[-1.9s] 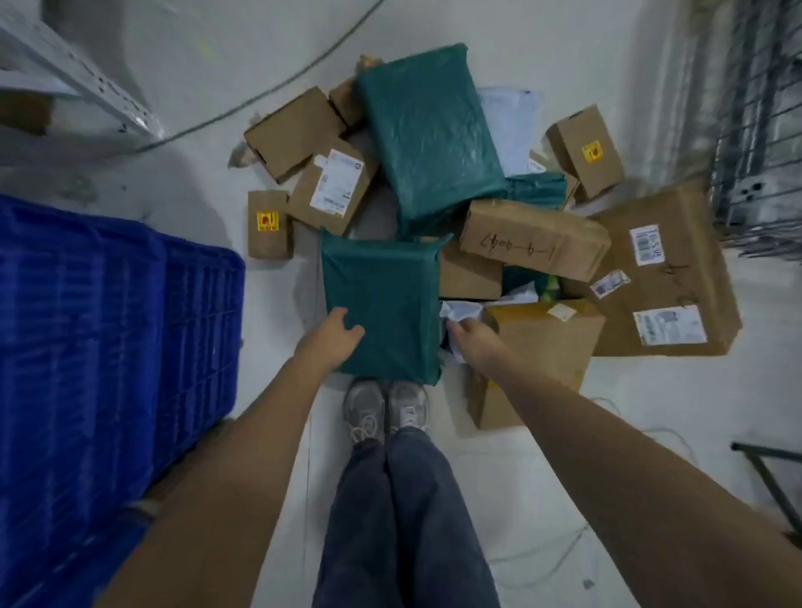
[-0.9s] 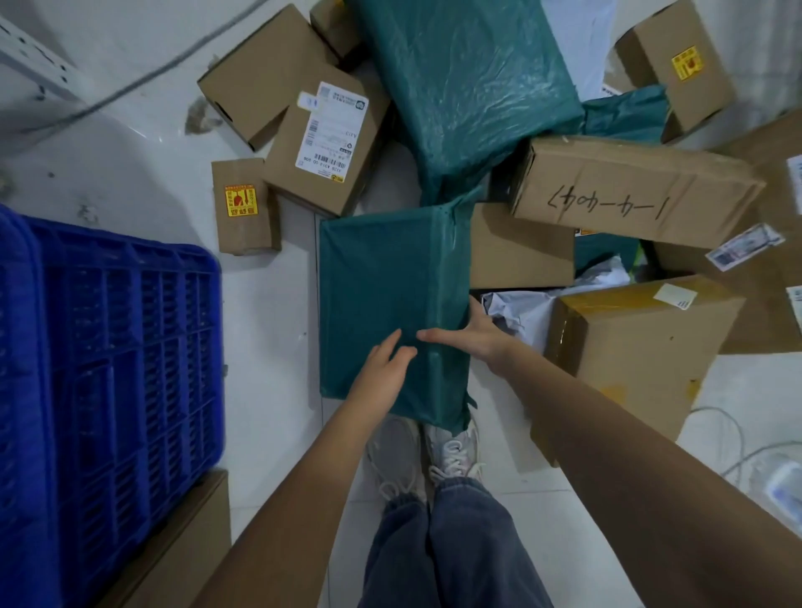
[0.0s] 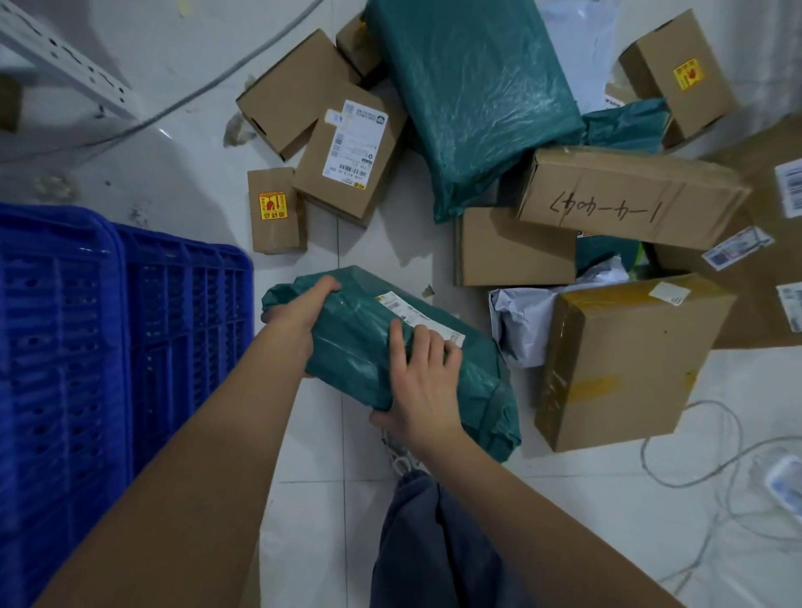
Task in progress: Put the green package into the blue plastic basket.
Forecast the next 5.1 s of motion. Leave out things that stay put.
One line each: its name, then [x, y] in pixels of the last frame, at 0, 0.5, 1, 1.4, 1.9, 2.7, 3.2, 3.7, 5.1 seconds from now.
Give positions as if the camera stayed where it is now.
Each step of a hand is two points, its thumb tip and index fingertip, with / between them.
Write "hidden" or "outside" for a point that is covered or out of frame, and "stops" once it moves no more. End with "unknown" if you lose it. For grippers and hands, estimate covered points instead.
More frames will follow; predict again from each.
green plastic-wrapped package: [391, 355] [372, 316] [363, 164] hidden hidden hidden outside outside outside
left hand: [349, 280]/[311, 311] [272, 349]/[255, 334] [39, 396]/[104, 314] unknown
right hand: [372, 431]/[403, 339] [486, 361]/[480, 360] [666, 353]/[590, 247] unknown

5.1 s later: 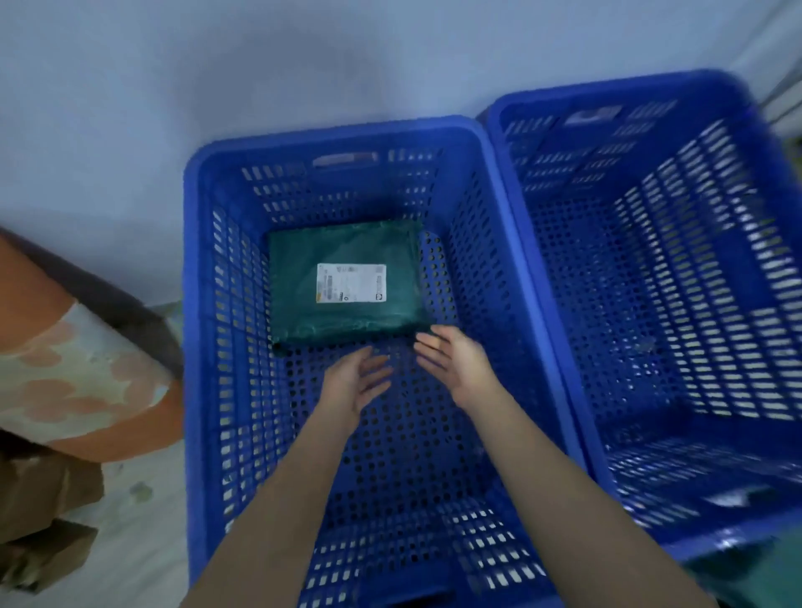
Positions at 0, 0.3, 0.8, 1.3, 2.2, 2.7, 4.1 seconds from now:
larger green plastic-wrapped package: [758, 577] [758, 577] [758, 577] [758, 577] [758, 577] [758, 577] [793, 572]
left hand: [371, 347]/[374, 350] [457, 349]/[478, 343] outside outside outside [772, 578]/[768, 560] outside
right hand: [437, 327]/[428, 329] outside outside outside outside outside outside

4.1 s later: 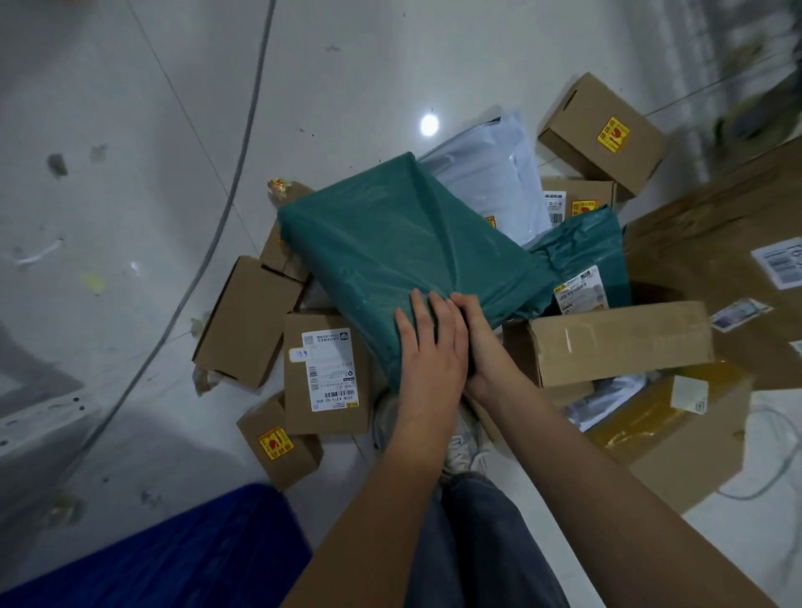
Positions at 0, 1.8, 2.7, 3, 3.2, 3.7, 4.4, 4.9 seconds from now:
larger green plastic-wrapped package: [407, 257] [265, 310] hidden hidden hidden hidden hidden hidden
right hand: [443, 296]/[433, 309] [553, 241]/[456, 242] unknown

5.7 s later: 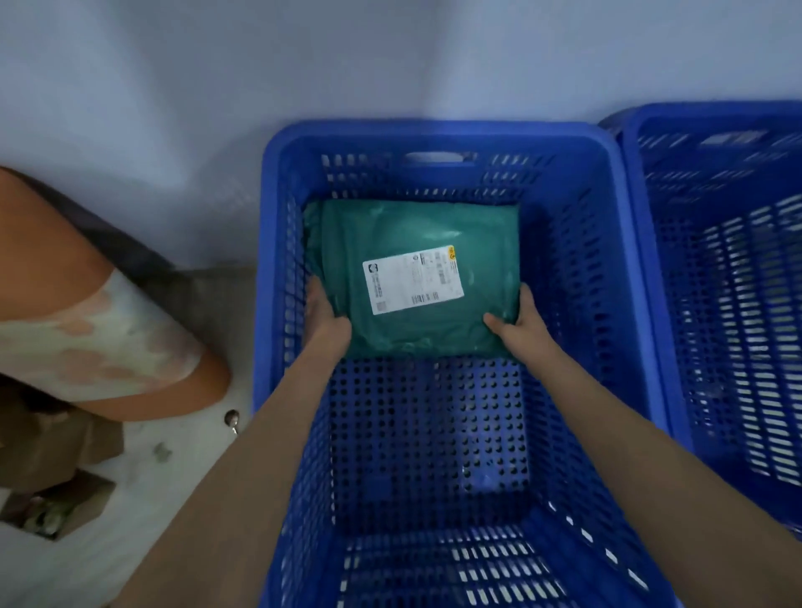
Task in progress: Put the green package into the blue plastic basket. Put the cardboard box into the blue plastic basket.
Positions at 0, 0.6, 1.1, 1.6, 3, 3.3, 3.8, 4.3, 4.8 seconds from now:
left hand: [339, 320]/[314, 271] [368, 339]/[397, 289] [374, 360]/[378, 297] [485, 443]/[467, 393] outside outside outside outside outside
right hand: [483, 316]/[510, 281] [468, 350]/[433, 293] [485, 338]/[474, 292] [659, 473]/[644, 415] outside outside outside outside outside

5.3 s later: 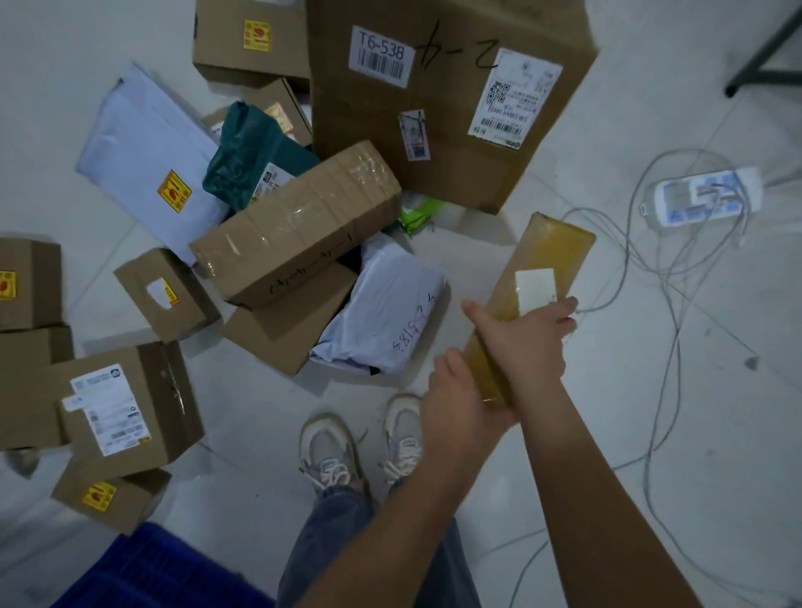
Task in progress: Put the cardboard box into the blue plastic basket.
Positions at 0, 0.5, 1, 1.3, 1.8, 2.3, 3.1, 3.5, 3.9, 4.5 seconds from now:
flat cardboard box with yellow tape: [529, 295] [566, 370] [167, 309] outside hidden hidden hidden hidden hidden hidden
left hand: [519, 398]/[469, 368] [391, 336]/[367, 310] outside/[22, 321] outside unknown
right hand: [465, 301]/[570, 293] [653, 406]/[705, 330] [438, 300]/[417, 268] [284, 172]/[235, 250] unknown

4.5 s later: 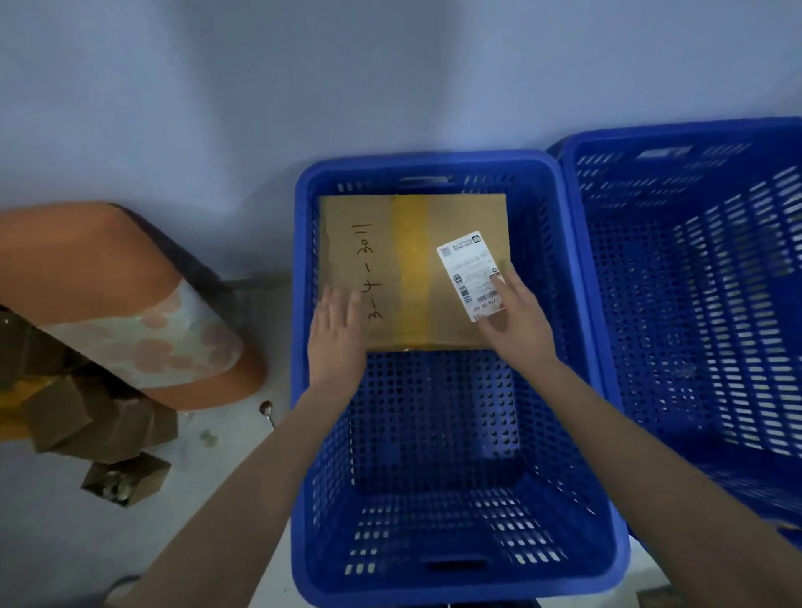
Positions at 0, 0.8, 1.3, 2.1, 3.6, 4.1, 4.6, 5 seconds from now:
left hand: [339, 339]/[352, 286] [356, 346]/[394, 285] [483, 392]/[486, 336] outside outside outside outside outside
right hand: [481, 318]/[491, 279] [504, 335]/[481, 287] [739, 486]/[766, 463] outside outside outside outside outside

